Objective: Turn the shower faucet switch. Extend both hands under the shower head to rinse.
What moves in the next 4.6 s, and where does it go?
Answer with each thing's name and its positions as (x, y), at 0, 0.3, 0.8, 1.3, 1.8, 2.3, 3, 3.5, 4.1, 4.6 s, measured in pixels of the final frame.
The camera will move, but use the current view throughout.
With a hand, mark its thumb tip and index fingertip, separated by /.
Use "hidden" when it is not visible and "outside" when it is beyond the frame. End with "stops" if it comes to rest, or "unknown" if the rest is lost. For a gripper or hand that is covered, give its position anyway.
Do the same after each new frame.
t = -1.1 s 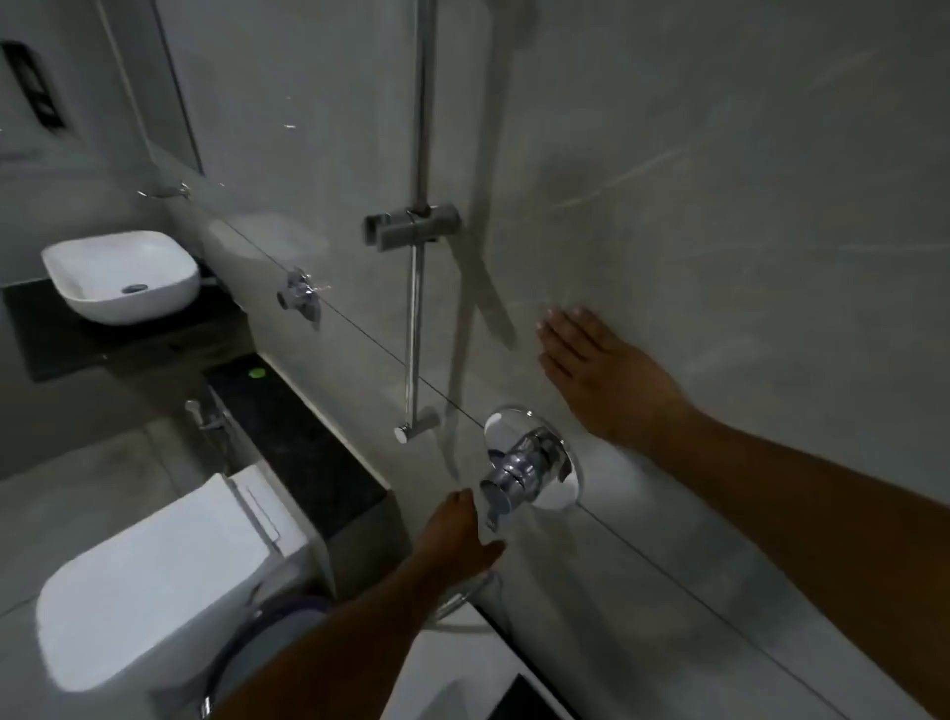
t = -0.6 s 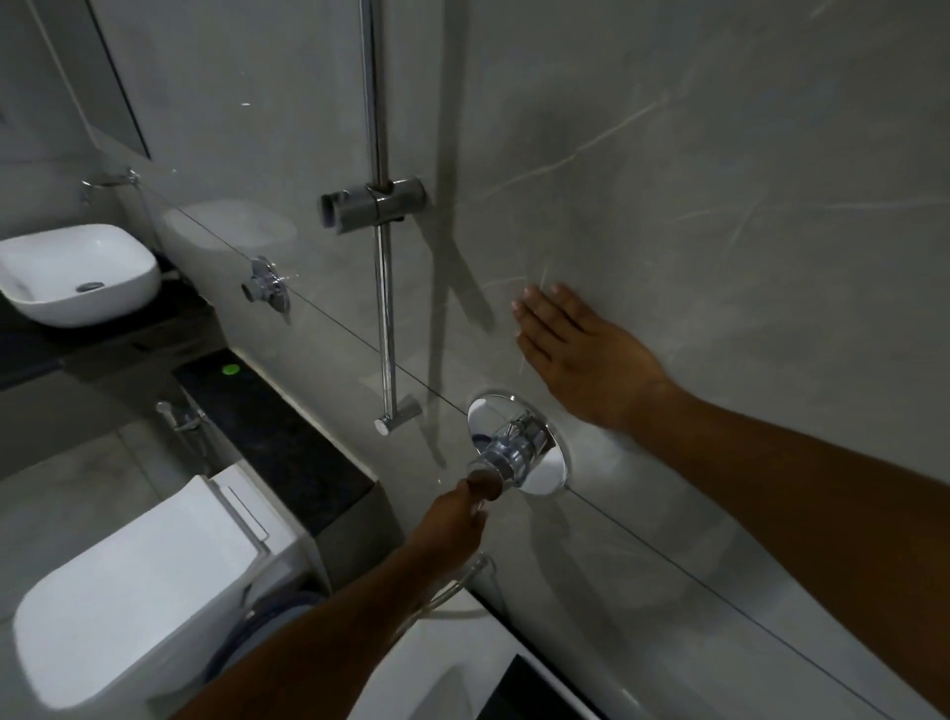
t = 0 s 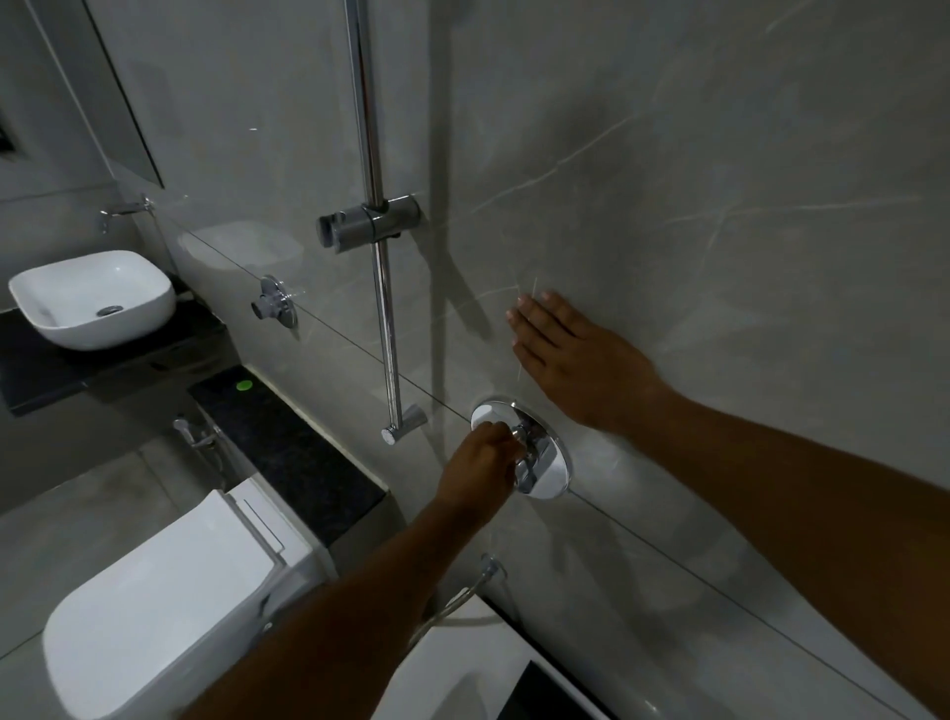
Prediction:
chrome shower faucet handle: (518, 453) (528, 453) (494, 487) hidden hidden hidden hidden hidden hidden hidden
left hand: (515, 464)/(525, 452) (523, 468)/(533, 444) (272, 346)/(244, 295) unknown
right hand: (537, 366)/(516, 323) (545, 369)/(525, 326) (269, 280)/(287, 234) unknown

